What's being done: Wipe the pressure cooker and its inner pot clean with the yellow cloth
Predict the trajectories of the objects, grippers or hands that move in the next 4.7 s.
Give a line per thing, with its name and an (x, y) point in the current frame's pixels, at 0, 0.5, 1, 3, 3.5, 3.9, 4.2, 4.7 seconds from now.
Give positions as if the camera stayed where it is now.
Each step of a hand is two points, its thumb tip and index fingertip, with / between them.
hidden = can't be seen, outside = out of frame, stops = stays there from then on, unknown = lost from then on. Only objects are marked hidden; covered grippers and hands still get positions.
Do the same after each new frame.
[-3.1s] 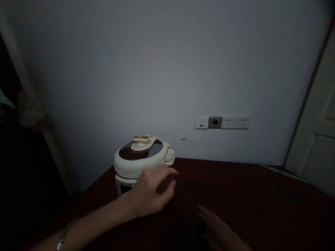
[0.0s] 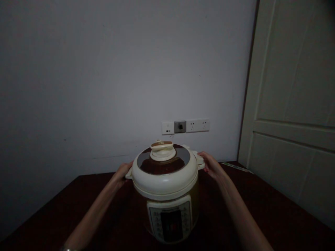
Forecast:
right hand: (197, 154)/(196, 157) (198, 156)/(197, 160) (197, 156)/(196, 161) (214, 152)/(211, 155) (214, 154)/(210, 156) (213, 157)/(209, 160) (205, 160)/(202, 160) (205, 160)/(201, 160)

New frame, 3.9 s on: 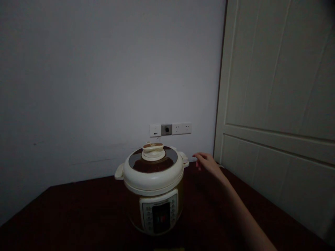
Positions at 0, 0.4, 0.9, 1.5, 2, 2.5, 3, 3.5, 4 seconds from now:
right hand: (194, 155)/(192, 158) (189, 158)/(186, 159) (188, 158)/(185, 159) (188, 159)/(185, 159) (189, 159)/(185, 160) (193, 158)/(190, 157) (196, 157)/(192, 156) stops

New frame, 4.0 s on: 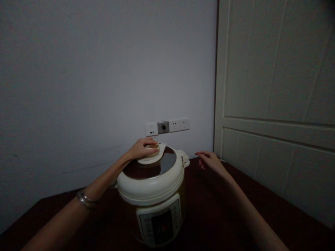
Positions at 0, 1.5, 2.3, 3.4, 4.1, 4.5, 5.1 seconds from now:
round hinged cooker lid: (150, 168) (153, 169) (151, 168) (151, 167) (153, 158) (159, 143) (170, 130)
left hand: (158, 149)/(159, 148) (115, 172)/(119, 167) stops
right hand: (198, 155)/(195, 155) (136, 149)/(140, 143) (137, 153)/(142, 148) (137, 154)/(139, 149) (140, 144)/(141, 141) (151, 127)/(151, 127) (169, 115)/(167, 116)

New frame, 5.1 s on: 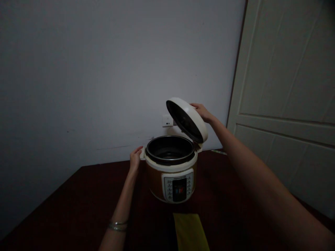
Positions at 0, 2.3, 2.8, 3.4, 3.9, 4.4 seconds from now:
round hinged cooker lid: (187, 120) hidden hidden (221, 120) stops
left hand: (142, 150)/(144, 147) (142, 150)/(144, 147) (142, 150)/(144, 147) (142, 150)/(144, 147) (143, 148)/(145, 150) (152, 143)/(146, 143)

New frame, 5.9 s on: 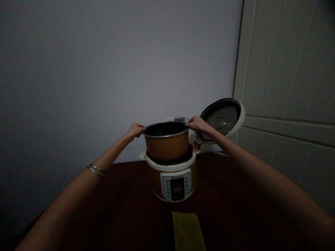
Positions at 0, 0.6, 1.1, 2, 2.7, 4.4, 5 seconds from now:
orange inner pot with dark lining: (166, 141) (122, 136) (92, 176) (98, 202) (95, 193) stops
yellow cloth: (187, 231) (187, 231) (187, 231) (187, 231) (187, 231) hidden (170, 141)
left hand: (146, 130)/(148, 131) (95, 125)/(98, 124) (64, 166)/(69, 162) (74, 193)/(81, 188) (86, 177)/(85, 176) (146, 149)/(148, 148) (145, 149)/(148, 148)
right hand: (186, 125)/(189, 129) (141, 114)/(144, 117) (113, 153)/(112, 157) (120, 183)/(120, 184) (138, 207)/(131, 201) unknown

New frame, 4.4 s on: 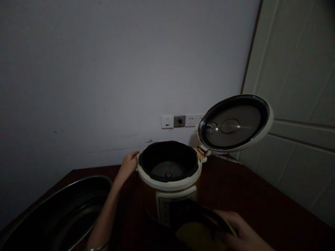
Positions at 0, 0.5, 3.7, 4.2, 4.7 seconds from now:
yellow cloth: hidden (168, 145) (169, 167) (171, 173) (160, 173)

